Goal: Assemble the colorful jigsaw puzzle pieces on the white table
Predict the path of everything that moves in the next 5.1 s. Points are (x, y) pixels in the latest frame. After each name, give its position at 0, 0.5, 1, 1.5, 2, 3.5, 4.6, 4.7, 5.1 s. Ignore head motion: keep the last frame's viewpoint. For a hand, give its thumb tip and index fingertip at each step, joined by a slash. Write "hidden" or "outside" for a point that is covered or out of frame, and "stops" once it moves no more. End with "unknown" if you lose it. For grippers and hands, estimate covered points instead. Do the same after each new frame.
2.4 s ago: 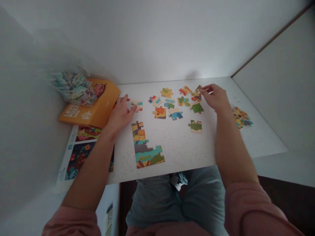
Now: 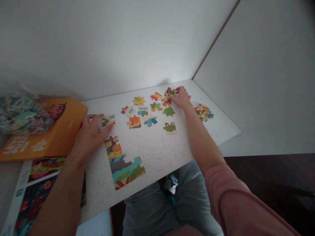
puzzle piece with brown branch and green bush: (170, 93) (148, 100) (108, 116) (110, 127) (111, 130) (117, 119) (119, 120) (120, 119) (122, 119)
left hand: (110, 123)/(105, 116) (112, 122)/(107, 114) (112, 116)/(110, 118) (110, 120)/(107, 122) (111, 123)/(108, 125) (122, 125)/(113, 121) (115, 115)/(112, 119) (117, 119)/(111, 114) (119, 128)/(116, 112)
right hand: (168, 97)/(174, 91) (149, 99)/(155, 95) (127, 108)/(132, 106) (139, 112)/(143, 110) (140, 115)/(142, 114) (117, 129)/(130, 125) (120, 133)/(126, 111) (122, 130)/(127, 110) (126, 131)/(127, 109)

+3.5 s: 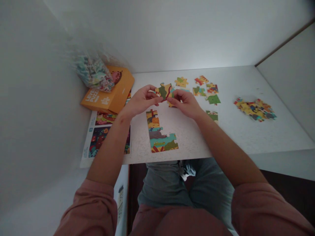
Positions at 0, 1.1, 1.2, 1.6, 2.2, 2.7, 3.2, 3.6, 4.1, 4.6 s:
puzzle piece with brown branch and green bush: (165, 91) (166, 93) (169, 91) (168, 93) (168, 93) (205, 81) (226, 109) (228, 110) (229, 111) (231, 114)
left hand: (166, 99)/(156, 94) (162, 88)/(156, 92) (162, 92)/(156, 87) (159, 102)/(162, 86) (159, 102)/(162, 87) (157, 94)/(154, 90) (160, 98)/(157, 97) (160, 94)/(155, 95) (158, 97)/(154, 96) (161, 137)/(162, 119)
right hand: (164, 100)/(171, 102) (164, 105)/(171, 87) (165, 104)/(172, 86) (170, 105)/(172, 85) (170, 104)/(172, 86) (200, 94)/(210, 76) (224, 115)/(232, 108) (220, 116)/(229, 107) (217, 116)/(222, 111) (211, 120)/(218, 114)

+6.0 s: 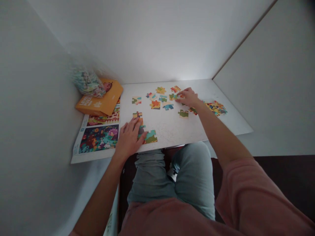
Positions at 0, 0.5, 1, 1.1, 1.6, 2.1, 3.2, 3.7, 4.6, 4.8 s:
green and lime puzzle piece: (174, 97) (167, 113) (161, 134) (161, 134) (160, 135) (158, 134) stops
teal, cream and green puzzle piece: (163, 98) (163, 98) (163, 98) (163, 98) (163, 98) (163, 98) (163, 98) (162, 98) (170, 97) (169, 97)
right hand: (175, 101)/(177, 96) (169, 112)/(171, 105) (158, 129)/(161, 127) (158, 129)/(160, 127) (160, 144)/(156, 139) (159, 147)/(154, 138) (165, 104)/(166, 99) (161, 101)/(165, 94) (171, 97)/(173, 95) (166, 96)/(169, 92)

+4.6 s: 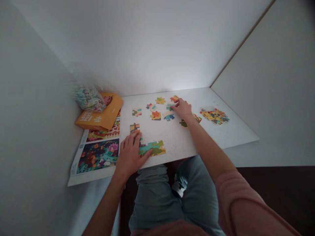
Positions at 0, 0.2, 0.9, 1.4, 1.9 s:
yellow puzzle piece: (160, 101) (160, 101) (165, 109) (171, 144) (170, 143)
right hand: (172, 106)/(174, 104) (166, 105)/(169, 101) (164, 115)/(166, 109) (172, 151)/(168, 147) (173, 150)/(168, 146)

